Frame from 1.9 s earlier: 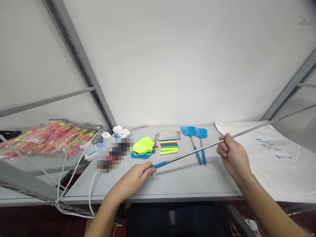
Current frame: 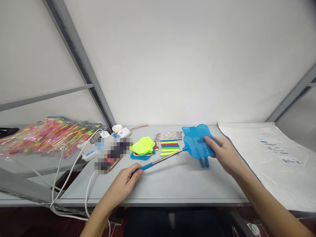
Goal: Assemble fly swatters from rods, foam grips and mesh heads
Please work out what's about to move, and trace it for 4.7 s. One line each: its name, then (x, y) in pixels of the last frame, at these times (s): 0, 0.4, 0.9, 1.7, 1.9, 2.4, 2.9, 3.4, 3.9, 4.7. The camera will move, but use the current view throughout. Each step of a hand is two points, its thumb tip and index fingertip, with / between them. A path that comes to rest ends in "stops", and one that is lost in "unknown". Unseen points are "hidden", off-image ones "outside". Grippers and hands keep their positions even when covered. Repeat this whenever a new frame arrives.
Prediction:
blue fly swatter: (178, 153) (178, 153) (217, 140) (212, 145) (212, 145) (213, 145) (213, 145) (208, 147) stops
telescopic metal rod: hidden hidden hidden hidden hidden hidden hidden hidden (166, 133) (188, 125)
neon yellow foam grip: (169, 154) (169, 154) (169, 154) (169, 154) (169, 154) (169, 154) (169, 154) (169, 154) (169, 154) (171, 148)
left hand: (143, 171)/(143, 177) (152, 165)/(151, 172) (212, 164)/(212, 168) (210, 169)/(207, 159) (210, 168)/(206, 159) (209, 171)/(205, 161) (208, 170)/(203, 159) (168, 154)/(163, 151) (164, 163)/(159, 159) (170, 155)/(168, 154)
right hand: (204, 137)/(202, 144) (206, 140)/(206, 150) (216, 145)/(219, 156) (210, 153)/(209, 148) (210, 153)/(208, 150) (211, 154)/(209, 152) (211, 153)/(210, 151) (183, 137)/(183, 139) (163, 132)/(164, 134) (186, 118)/(186, 118)

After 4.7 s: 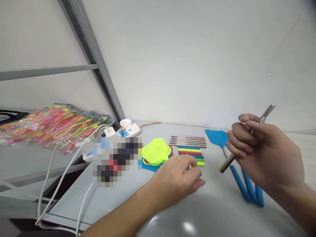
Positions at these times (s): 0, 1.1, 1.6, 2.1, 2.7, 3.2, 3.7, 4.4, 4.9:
telescopic metal rod: (248, 138) (221, 141) (213, 145) (201, 163) (200, 164) (198, 165) (199, 166) (197, 166) (196, 165)
neon yellow foam grip: (200, 164) (195, 168) (197, 166) (197, 170) (191, 179) (195, 171) (192, 184) (188, 185) (179, 214)
neon yellow mesh head: (156, 150) (156, 150) (156, 150) (156, 150) (156, 150) (156, 150) (154, 152) (158, 152) (208, 118)
left hand: (201, 180)/(197, 176) (200, 173)/(196, 169) (200, 173)/(197, 170) (200, 175)/(199, 172) (194, 171)/(197, 178) (198, 177)/(194, 180) (200, 188)/(201, 180) (199, 178)/(191, 183) (199, 176)/(193, 186)
right hand: (244, 123)/(247, 124) (215, 121)/(216, 142) (202, 134)/(203, 154) (199, 132)/(198, 153) (193, 139)/(193, 158) (198, 136)/(186, 150) (154, 156)/(157, 142) (159, 143)/(167, 142) (219, 114)/(217, 117)

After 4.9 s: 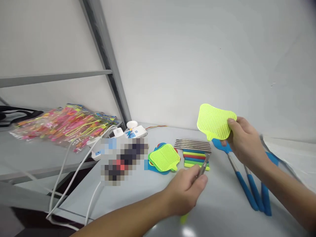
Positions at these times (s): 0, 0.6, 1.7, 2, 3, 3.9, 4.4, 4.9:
telescopic metal rod: (203, 168) (206, 174) (207, 176) (205, 173) (234, 163) (233, 150) (224, 157) (217, 163)
neon yellow foam grip: (186, 215) (190, 217) (187, 219) (182, 217) (174, 210) (180, 203) hidden hidden
neon yellow mesh head: (215, 122) (227, 140) (225, 147) (224, 144) (290, 125) (302, 99) (312, 128) (266, 134)
left hand: (206, 178)/(200, 188) (209, 178)/(203, 193) (208, 177)/(205, 200) (206, 175)/(201, 196) (207, 183)/(203, 199) (207, 174)/(201, 192) unknown
right hand: (227, 118)/(224, 122) (244, 139)/(244, 142) (225, 154)/(236, 172) (223, 152)/(236, 173) (281, 129)/(298, 146) (239, 149)/(230, 158) (307, 133)/(273, 134) (259, 136)/(252, 152)

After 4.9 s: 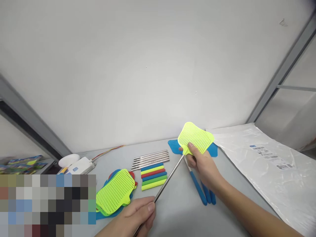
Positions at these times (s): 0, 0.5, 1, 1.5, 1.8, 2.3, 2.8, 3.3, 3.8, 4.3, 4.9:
telescopic metal rod: (167, 181) (163, 193) (162, 190) (173, 175) (183, 168) (191, 164) (196, 159) (203, 152) (202, 150) (208, 144) (209, 146)
neon yellow foam grip: hidden hidden hidden hidden hidden outside outside outside outside (156, 207) (164, 206)
neon yellow mesh head: (195, 139) (181, 158) (181, 155) (198, 133) (217, 120) (230, 116) (235, 108) (230, 102) (237, 98) (238, 98) (235, 98)
left hand: (156, 201)/(156, 220) (160, 199)/(155, 222) (156, 198)/(151, 223) (158, 202)/(155, 226) (159, 199)/(154, 224) (157, 204)/(150, 230) (158, 205)/(151, 232) (158, 206)/outside (156, 207)/(153, 236) (155, 207)/(153, 233) (160, 206)/(165, 229)
right hand: (190, 143)/(189, 158) (171, 167)/(175, 182) (177, 157)/(177, 158) (172, 165)/(170, 177) (192, 144)/(188, 157) (210, 131)/(205, 141) (200, 138)/(201, 153) (182, 161)/(180, 181) (189, 151)/(186, 166) (196, 144)/(194, 159) (178, 170)/(168, 190)

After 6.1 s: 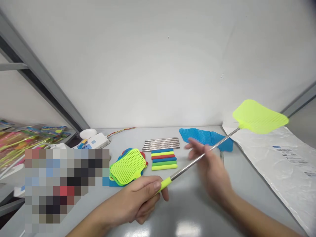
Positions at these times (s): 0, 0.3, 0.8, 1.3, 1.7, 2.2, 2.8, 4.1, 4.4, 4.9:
telescopic metal rod: (205, 154) (197, 160) (169, 183) (159, 177) (157, 180) (162, 165) hidden (223, 152) (224, 155) (225, 156)
neon yellow foam grip: (164, 184) (160, 187) (160, 192) (152, 189) (152, 190) (161, 200) (171, 231) (223, 167) (224, 170) (226, 176)
neon yellow mesh head: (259, 117) (246, 128) (232, 146) (214, 137) (204, 144) (162, 117) (141, 134) (215, 134) (216, 138) (217, 139)
left hand: (160, 182)/(165, 202) (158, 182)/(161, 203) (165, 186)/(167, 207) (161, 183)/(163, 202) (159, 182)/(161, 203) (161, 178)/(167, 188) (148, 172)/(161, 171) (156, 173)/(165, 188) stops
right hand: (208, 144)/(193, 140) (225, 128)/(210, 127) (204, 144)/(186, 146) unknown

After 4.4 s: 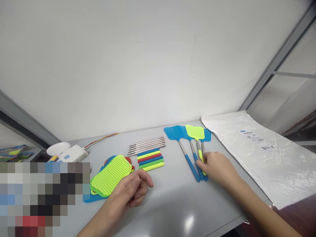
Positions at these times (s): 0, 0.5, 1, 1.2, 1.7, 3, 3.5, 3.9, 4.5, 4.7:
telescopic metal rod: (198, 145) (197, 146) (185, 156) stops
neon yellow foam grip: (201, 159) (201, 163) (188, 175) stops
telescopic metal rod: hidden (145, 140) (136, 146) (140, 143) (137, 122) hidden (85, 202) hidden hidden hidden
neon yellow foam grip: (153, 167) (153, 167) (153, 167) (153, 167) (153, 167) (155, 187) (157, 186) (152, 184) (142, 186) hidden
left hand: (139, 176)/(150, 189) (138, 176)/(149, 189) (131, 176)/(129, 181) (138, 181)/(134, 184) (141, 181)/(137, 182) (157, 193)/(152, 190) (159, 194)/(155, 193) (151, 191)/(150, 195) (138, 195)/(143, 196) (138, 194)/(145, 196)
right hand: (201, 160)/(207, 169) (198, 155)/(207, 168) (146, 142)/(148, 143) (142, 143)/(143, 144) (147, 126)/(148, 125) (137, 154)/(138, 154) (135, 169)/(130, 179) (145, 143)/(145, 176) (127, 141)/(129, 178) (129, 144)/(131, 179)

